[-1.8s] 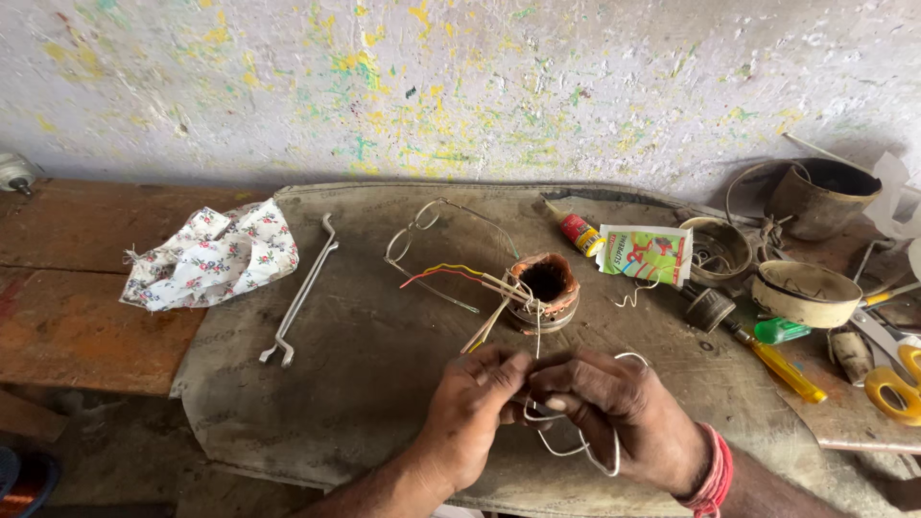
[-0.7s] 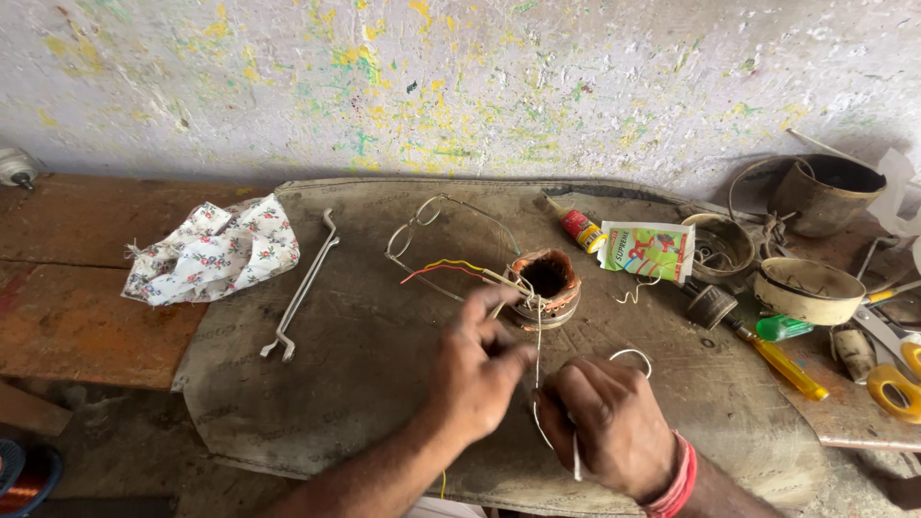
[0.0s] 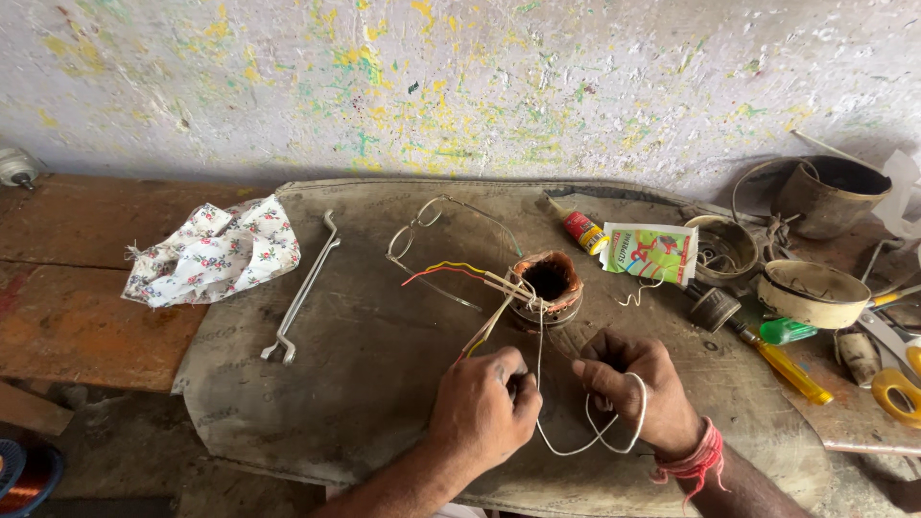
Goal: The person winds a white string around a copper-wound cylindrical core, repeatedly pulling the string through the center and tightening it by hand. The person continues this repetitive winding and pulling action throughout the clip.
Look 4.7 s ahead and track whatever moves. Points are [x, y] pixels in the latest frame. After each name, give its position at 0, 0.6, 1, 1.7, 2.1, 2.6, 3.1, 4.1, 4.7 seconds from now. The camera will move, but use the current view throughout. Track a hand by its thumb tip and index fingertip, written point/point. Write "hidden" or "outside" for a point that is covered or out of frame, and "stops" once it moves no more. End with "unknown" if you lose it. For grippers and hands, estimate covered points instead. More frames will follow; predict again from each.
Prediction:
white string: [576, 448] [575, 445] [574, 444] [573, 441] [573, 440] [563, 427] [564, 433] [584, 425] [583, 425]
left hand: [538, 382]/[521, 388] [526, 372]/[520, 376] [526, 371]/[520, 378] [524, 365]/[516, 371] [527, 367]/[517, 373] [540, 379]/[528, 369] [544, 376]/[537, 367] [540, 377]/[533, 368] [537, 380]/[528, 374]
right hand: [580, 370]/[594, 381] [571, 361]/[583, 372] [564, 358]/[574, 362] [557, 345]/[569, 345] [564, 341]/[579, 337] [548, 344]/[549, 326] [554, 357]/[552, 326] [536, 289]/[525, 281] [547, 276]/[528, 264]

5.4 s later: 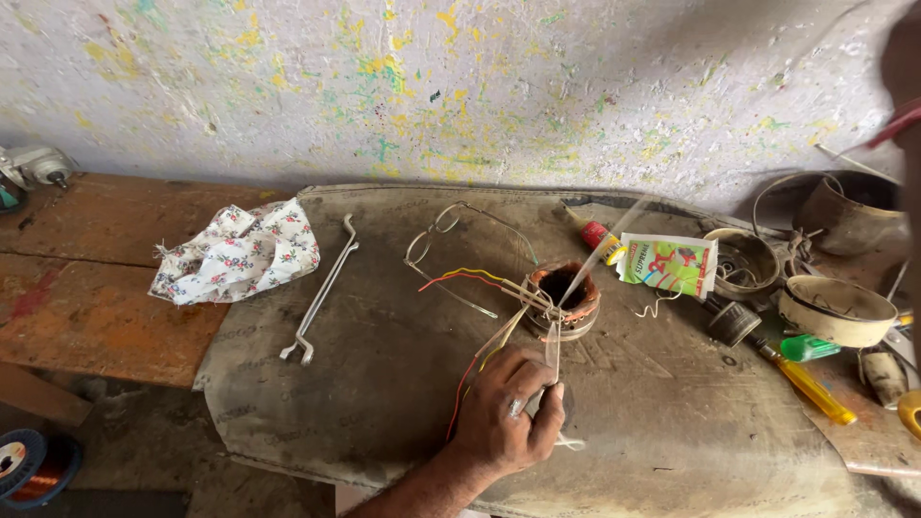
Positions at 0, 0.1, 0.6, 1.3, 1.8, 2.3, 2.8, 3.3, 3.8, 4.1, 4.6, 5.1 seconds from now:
white string: [558, 314] [567, 309] [566, 289] [581, 284] [585, 279] [587, 275] [582, 267] [622, 252] [655, 282] [606, 272] [576, 287] [580, 290]
left hand: [557, 391]/[550, 385] [558, 392]/[551, 387] [556, 390]/[550, 380] [548, 377]/[549, 357] [559, 330]/[562, 312] [557, 327]/[559, 316] [559, 325]/[559, 314] [584, 303]/[580, 271] [665, 266]/[669, 259] [575, 326]/[568, 296] [564, 324]/[564, 313] [570, 322]/[567, 311]
right hand: [807, 59]/[817, 46] [792, 70]/[817, 32] [601, 242]/[593, 240] [571, 370]/[566, 341] [566, 377]/[559, 354] [611, 321]/[599, 290] [610, 239]/[607, 235] [689, 203]/[683, 205] [591, 305]/[585, 303] [640, 245]/[614, 255] [571, 222]/[565, 245] [583, 215]/[572, 236]

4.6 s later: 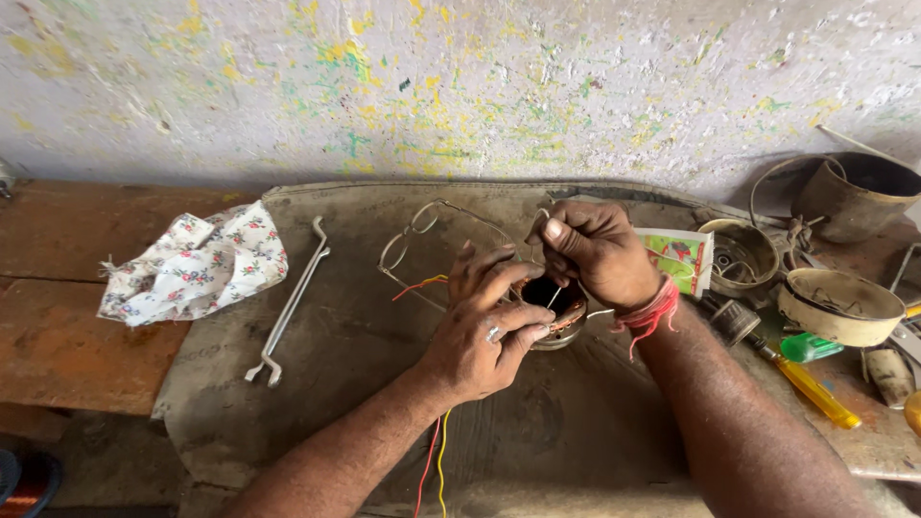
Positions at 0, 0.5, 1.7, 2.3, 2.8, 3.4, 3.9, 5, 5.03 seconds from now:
white string: [557, 292] [561, 294] [557, 298] [560, 300] [565, 284] [583, 299] [565, 307] stops
left hand: [545, 333]/[545, 320] [550, 331]/[548, 319] [477, 403]/[456, 339] [416, 308]/[439, 276] [552, 375]/[580, 294] [544, 354]/[602, 282] [530, 344]/[558, 287] [525, 327]/[537, 314] [527, 328]/[536, 314]
right hand: [550, 221]/[544, 246] [563, 213]/[552, 236] [566, 217]/[555, 238] [568, 217]/[556, 239] [573, 216]/[559, 238] [585, 220]/[571, 240] [600, 235]/[582, 253] [537, 346]/[520, 344] [534, 352]/[517, 347]

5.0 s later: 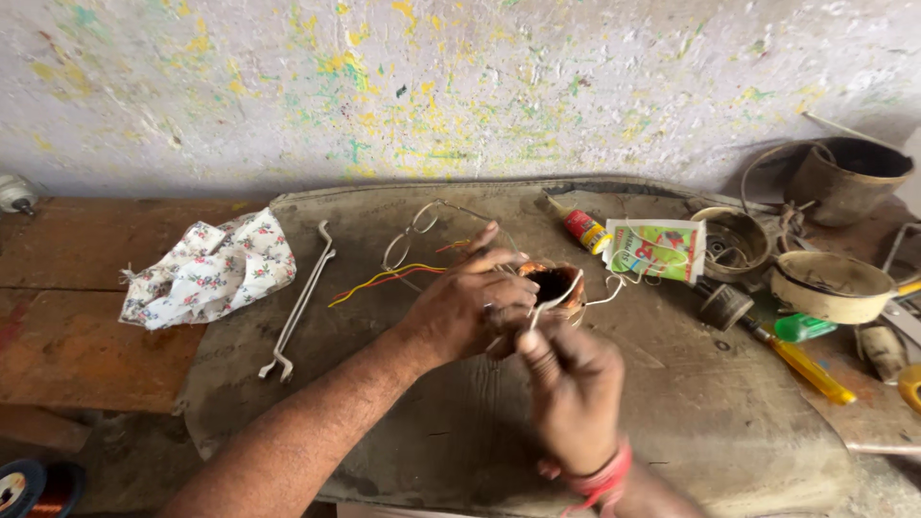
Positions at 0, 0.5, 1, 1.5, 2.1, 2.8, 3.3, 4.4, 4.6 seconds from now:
white string: [561, 294] [563, 296] [568, 298] [611, 312] [579, 329] [553, 362] [633, 339] [605, 338] [601, 338]
left hand: [523, 319]/[532, 306] [518, 315]/[527, 305] [520, 311]/[527, 302] [530, 412]/[539, 380] [504, 387]/[517, 351] [474, 346]/[503, 374] [473, 343]/[519, 349] [502, 353]/[486, 381] [504, 356]/[489, 384]
right hand: [528, 338]/[512, 335] [545, 369]/[524, 349] [549, 363]/[523, 351] [611, 373]/[586, 348] [655, 253]/[615, 207] [615, 373]/[610, 366] [502, 410]/[505, 372] [565, 383]/[581, 393] [558, 371]/[568, 381]

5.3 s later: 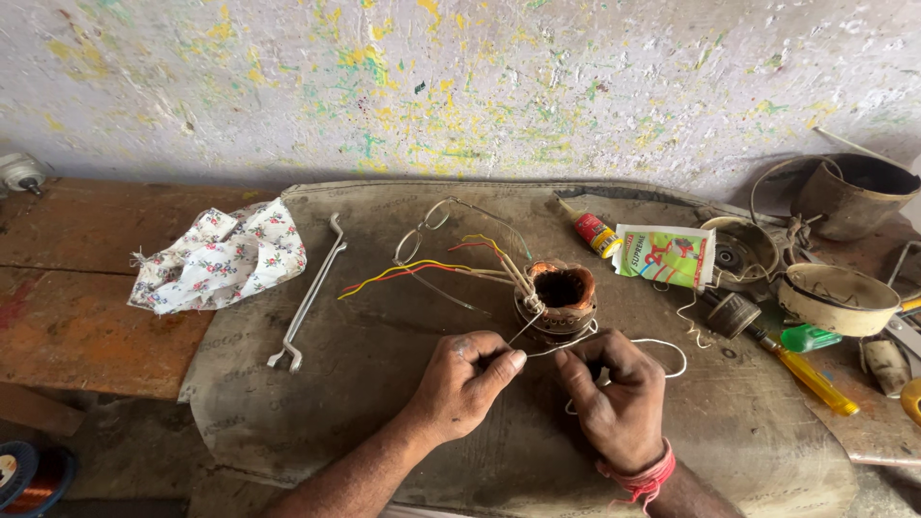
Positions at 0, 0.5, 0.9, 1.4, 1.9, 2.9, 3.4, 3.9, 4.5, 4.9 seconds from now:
white string: [593, 331] [591, 334] [640, 344] [588, 401] [599, 386] [605, 383] [612, 362] [644, 218] [572, 286] [575, 284]
left hand: [520, 356]/[508, 377] [518, 354]/[515, 356] [515, 350]/[514, 338] [522, 354]/[517, 354] [519, 354]/[516, 350] [531, 359]/[526, 348] [525, 353]/[521, 346] [519, 367]/[513, 357] [514, 366]/[519, 338] [538, 313]/[551, 299]
right hand: [564, 358]/[574, 365] [565, 354]/[574, 355] [545, 342]/[559, 339] [576, 302]/[559, 269] [552, 299]/[538, 292] [556, 310]/[551, 311] [561, 269]/[577, 267] [834, 69]/[909, 28] [561, 350]/[558, 330] [578, 336]/[573, 324]

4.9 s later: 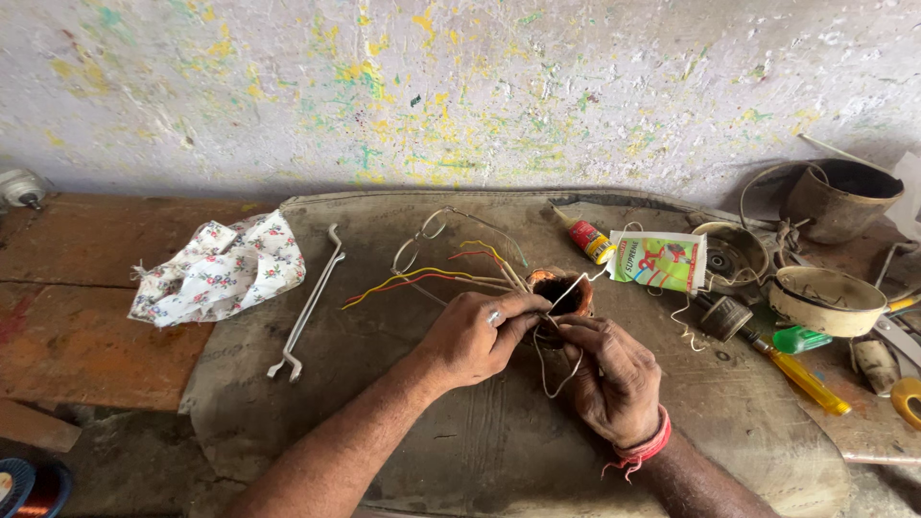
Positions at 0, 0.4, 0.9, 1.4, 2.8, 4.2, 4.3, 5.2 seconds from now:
copper-wound cylindrical core with lead wires: [558, 299] [558, 299] [558, 299] [558, 299] [553, 299] [567, 295] [565, 296] [571, 322]
left hand: [532, 318]/[545, 304] [514, 323]/[541, 305] [539, 320]/[544, 303] [537, 318]/[542, 304] [538, 320]/[536, 305] [539, 328]/[517, 299] [542, 329]/[513, 299] [589, 350]/[517, 253]
right hand: [573, 340]/[567, 329] [560, 356]/[556, 341] [543, 376]/[536, 349] [567, 391]/[547, 352] [573, 253]/[562, 260] [587, 231]/[585, 254] [588, 231]/[588, 255] [601, 232]/[593, 254]

